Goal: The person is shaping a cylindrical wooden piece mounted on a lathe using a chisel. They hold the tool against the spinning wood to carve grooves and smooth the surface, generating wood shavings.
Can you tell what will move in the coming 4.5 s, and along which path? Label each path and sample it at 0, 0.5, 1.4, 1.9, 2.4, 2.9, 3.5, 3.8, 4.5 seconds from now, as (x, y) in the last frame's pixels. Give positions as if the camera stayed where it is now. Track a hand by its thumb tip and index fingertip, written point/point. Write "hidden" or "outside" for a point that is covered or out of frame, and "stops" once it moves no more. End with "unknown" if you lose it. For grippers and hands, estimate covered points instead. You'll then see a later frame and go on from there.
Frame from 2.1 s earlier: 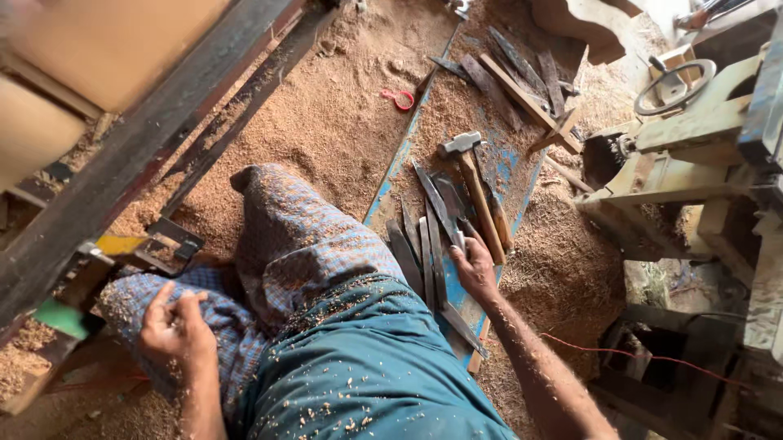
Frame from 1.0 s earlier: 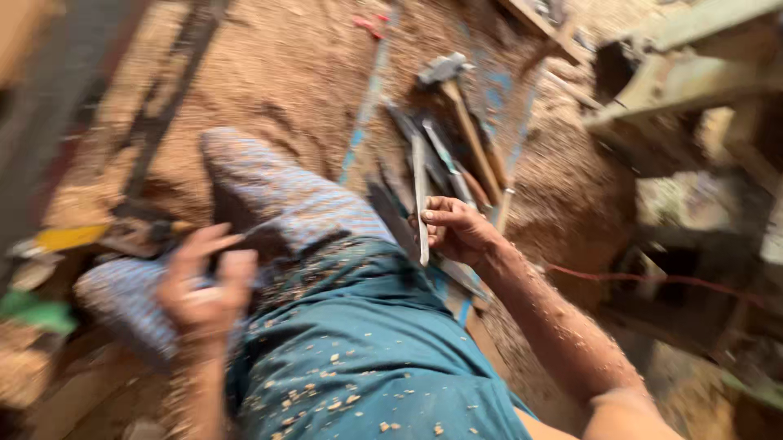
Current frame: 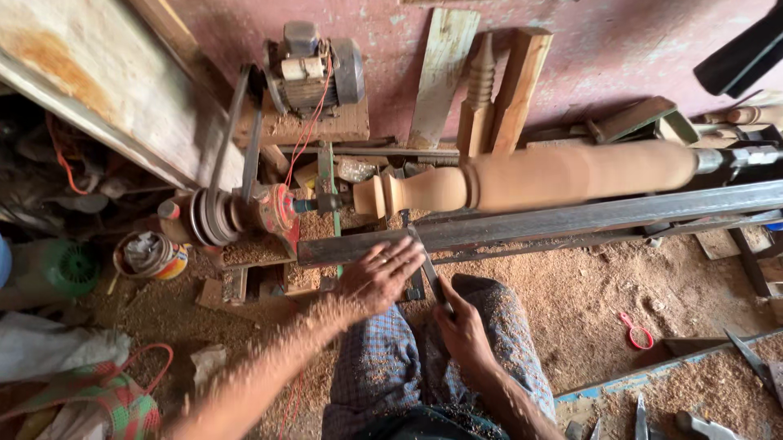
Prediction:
left hand: (402, 274)/(416, 253) (400, 253)/(424, 243) (396, 250)/(420, 237) stops
right hand: (437, 308)/(441, 274) (434, 292)/(436, 262) (434, 291)/(436, 261) (431, 287)/(435, 258) (430, 289)/(435, 261) (427, 288)/(432, 260) (425, 289)/(429, 260) (423, 289)/(429, 260) (412, 290)/(423, 261)

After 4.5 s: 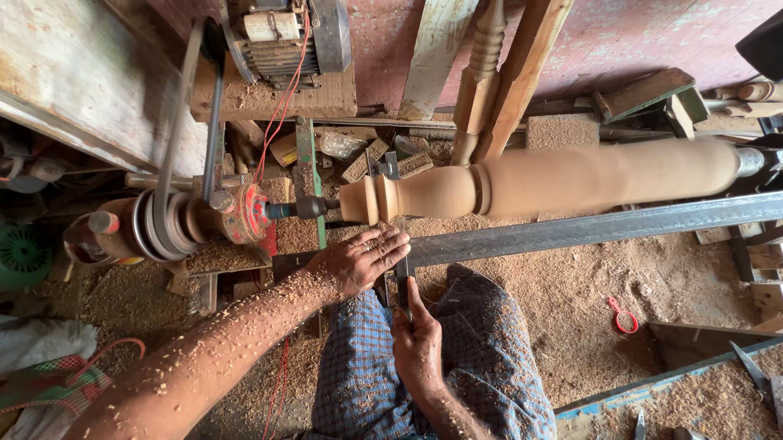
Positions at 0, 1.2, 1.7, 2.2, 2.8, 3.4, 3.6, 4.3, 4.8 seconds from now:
flat steel turning chisel: (403, 271) (389, 274) (395, 272) (404, 275) (399, 267) (393, 269) (392, 269) (381, 269) (384, 269)
left hand: (382, 266)/(407, 246) (370, 267)/(409, 247) (369, 271)/(406, 246) (375, 272)/(406, 253) (371, 272)/(402, 247) (371, 271)/(402, 243) (368, 271)/(402, 241) (367, 279)/(403, 240) (366, 277)/(406, 242)
right hand: (397, 316)/(410, 280) (368, 315)/(398, 281) (388, 315)/(403, 279) (410, 317)/(417, 280) (403, 316)/(412, 279) (386, 315)/(402, 280) (381, 313)/(400, 278) (359, 307)/(389, 277) (361, 307)/(391, 279)

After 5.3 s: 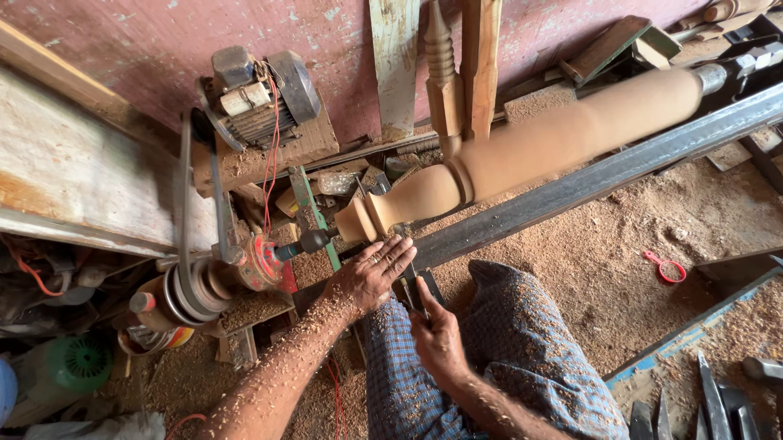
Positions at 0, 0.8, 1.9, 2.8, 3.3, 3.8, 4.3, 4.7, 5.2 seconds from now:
flat steel turning chisel: (409, 276) (404, 278) (417, 272) (409, 275) (405, 277) (400, 289) (388, 284) stops
left hand: (387, 284)/(412, 247) (386, 287)/(409, 248) (391, 274)/(413, 251) (389, 276)/(412, 247) (393, 278)/(415, 246) (379, 278)/(397, 266) (367, 278)/(389, 259) stops
right hand: (415, 317)/(420, 279) (399, 319)/(413, 282) (432, 313)/(430, 277) (409, 317)/(419, 280) (397, 314)/(416, 282) (405, 328)/(410, 287) (394, 324)/(399, 287) (397, 322)/(400, 286) (401, 317)/(400, 281)

